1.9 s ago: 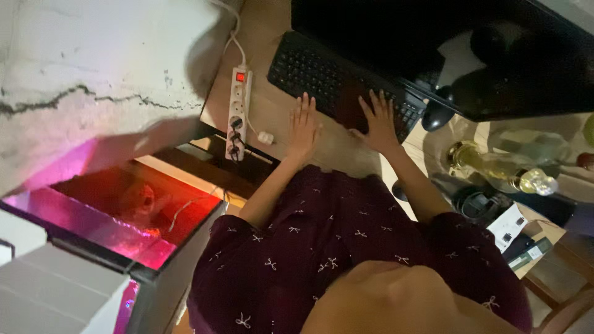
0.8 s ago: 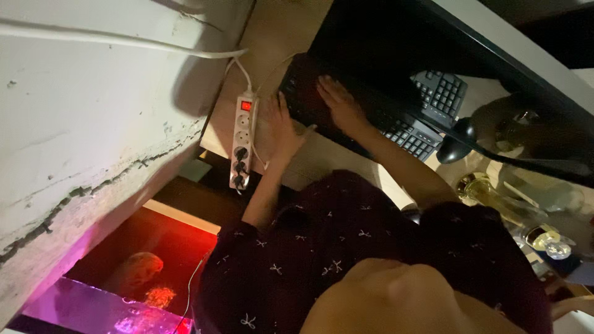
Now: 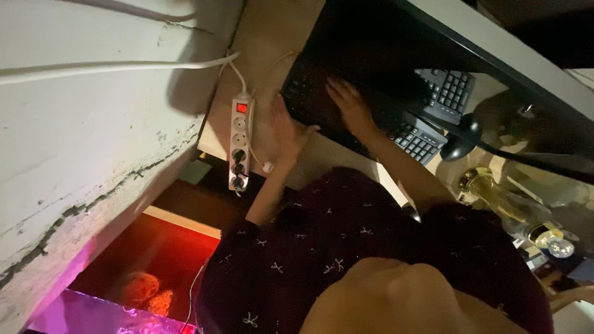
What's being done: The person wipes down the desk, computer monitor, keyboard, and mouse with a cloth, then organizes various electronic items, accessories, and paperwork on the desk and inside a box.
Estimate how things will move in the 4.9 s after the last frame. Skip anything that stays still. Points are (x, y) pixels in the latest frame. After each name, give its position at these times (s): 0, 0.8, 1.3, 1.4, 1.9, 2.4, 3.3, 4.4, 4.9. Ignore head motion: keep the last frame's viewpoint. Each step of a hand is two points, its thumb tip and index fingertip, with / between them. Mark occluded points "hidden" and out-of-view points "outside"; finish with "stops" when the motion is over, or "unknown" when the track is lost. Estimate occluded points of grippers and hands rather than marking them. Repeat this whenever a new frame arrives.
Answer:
maroon cleaning cloth: (334, 97) (317, 92) (355, 121) (347, 121) (333, 141) (351, 172) (335, 169) (389, 208) (359, 208)
left hand: (320, 126)/(280, 94) (312, 125)/(278, 96) (309, 124)/(280, 98) (310, 128)/(282, 105) (326, 183)/(303, 174) (338, 205)/(313, 198) (357, 237)/(324, 222) (349, 238)/(335, 222) (352, 242)/(338, 225)
right hand: (348, 107)/(328, 88) (323, 98)/(311, 77) (349, 129)/(340, 115) (346, 123)/(332, 110) (328, 148)/(315, 134) (344, 178)/(331, 172) (325, 180)/(318, 162) (379, 213)/(382, 196) (350, 211)/(346, 198)

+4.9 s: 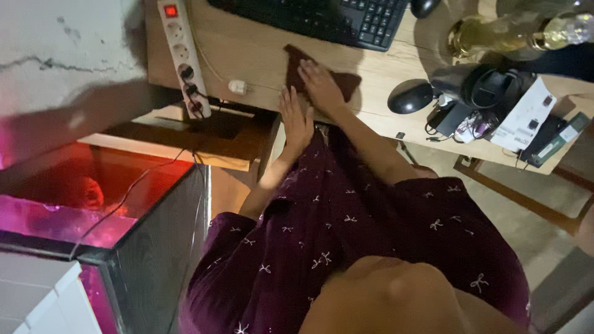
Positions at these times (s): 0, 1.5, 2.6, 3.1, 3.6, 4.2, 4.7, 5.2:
maroon cleaning cloth: (317, 78) outside outside (371, 18) outside outside hidden hidden
left hand: (310, 107)/(291, 88) (255, 10)/outside (277, 3)/outside (307, 30)/outside (308, 19)/outside outside unknown
right hand: (309, 85)/(300, 65) outside outside (364, 27)/outside outside outside unknown

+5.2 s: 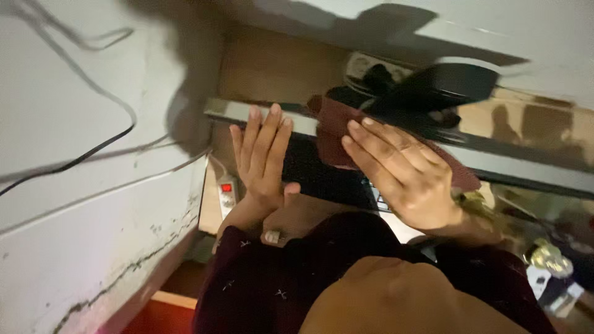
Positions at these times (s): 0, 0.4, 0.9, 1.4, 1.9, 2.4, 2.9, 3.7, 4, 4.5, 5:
maroon cleaning cloth: (376, 141) (501, 180) outside outside (502, 174) outside (450, 146) (430, 170) (537, 197) outside outside
left hand: (289, 187)/(283, 120) (417, 223)/(414, 152) (478, 250)/(508, 181) (558, 187)/outside (546, 213)/outside (518, 215)/outside (406, 130)/(463, 80) (422, 184)/(471, 133) (458, 208)/(515, 167) (492, 237)/(559, 210) (517, 251)/(571, 227)
right hand: (358, 160)/(347, 134) (491, 197)/(489, 175) outside outside (526, 166)/(503, 147) outside/(575, 173) (479, 163)/(443, 124) (507, 169)/(436, 153) (578, 218)/(556, 184) outside outside

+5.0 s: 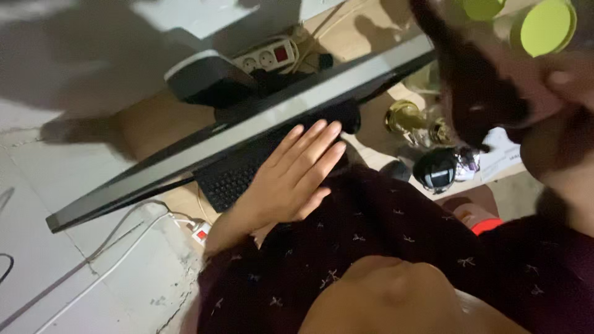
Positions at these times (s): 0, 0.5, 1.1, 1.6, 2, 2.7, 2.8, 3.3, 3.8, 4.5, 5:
maroon cleaning cloth: (483, 83) (424, 54) (373, 101) (357, 108) (370, 127) (427, 80) (420, 85) (371, 98) (403, 67) (343, 104) (403, 64)
left hand: (329, 188)/(338, 145) (343, 152)/(340, 119) (338, 149)/(335, 121) (341, 130)/(335, 114) (349, 156)/(354, 134) (336, 140)/(336, 122) (338, 139)/(337, 120) (346, 128)/(342, 118) (322, 142)/(308, 129) (302, 153)/(278, 142) (315, 150)/(296, 132)
right hand: (517, 104)/(483, 83) (402, 78)/(410, 68) (363, 118)/(373, 99) (369, 123)/(384, 103) (364, 139)/(350, 128) (409, 92)/(440, 76) (408, 101)/(432, 82) (375, 106)/(383, 100) (396, 81)/(411, 65) (295, 125)/(292, 124) (388, 73)/(402, 60)

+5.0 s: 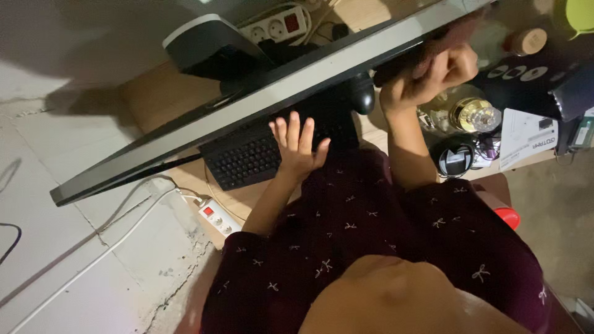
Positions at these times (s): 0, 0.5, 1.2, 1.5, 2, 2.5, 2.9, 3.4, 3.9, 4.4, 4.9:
maroon cleaning cloth: (432, 51) (371, 90) (315, 108) (361, 94) (276, 123) (309, 115) (269, 115) (303, 106) (181, 151) (248, 128) (122, 169)
left hand: (326, 139)/(308, 120) (326, 136)/(308, 116) (303, 148)/(273, 133) (299, 150)/(268, 132) (276, 173)/(236, 164) (254, 164)/(219, 148) (246, 172)/(208, 163) (234, 165)/(197, 153) (191, 199)/(149, 197) (176, 183)/(139, 175) (150, 215)/(109, 214)
right hand: (412, 61)/(431, 47) (378, 94)/(400, 76) (298, 112)/(302, 107) (344, 105)/(344, 96) (273, 133)/(268, 115) (320, 119)/(303, 113) (262, 126)/(259, 121) (298, 124)/(294, 118) (181, 164)/(174, 157) (248, 145)/(249, 139) (133, 174)/(117, 176)

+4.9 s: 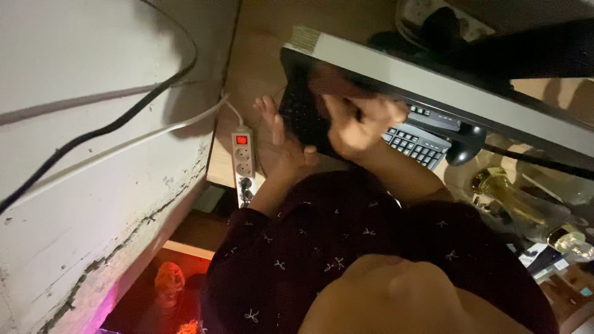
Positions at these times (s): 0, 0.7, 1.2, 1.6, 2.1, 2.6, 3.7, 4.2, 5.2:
maroon cleaning cloth: (343, 88) (342, 101) (311, 88) (312, 94) (401, 118) (419, 135) (406, 125) (395, 132) (439, 150)
left hand: (309, 148)/(278, 116) (306, 135)/(279, 102) (301, 133)/(273, 103) (320, 121)/(296, 95) (328, 121)/(308, 97) (352, 163)/(331, 134) (369, 154)/(353, 130) (384, 156)/(378, 128) (389, 171)/(382, 143)
right hand: (335, 97)/(343, 94) (341, 123)/(326, 109) (314, 98)/(313, 91) (309, 115)/(305, 96) (398, 144)/(389, 126) (402, 150)/(417, 141) (451, 172)/(445, 167) (388, 142)/(382, 133) (431, 159)/(429, 153)

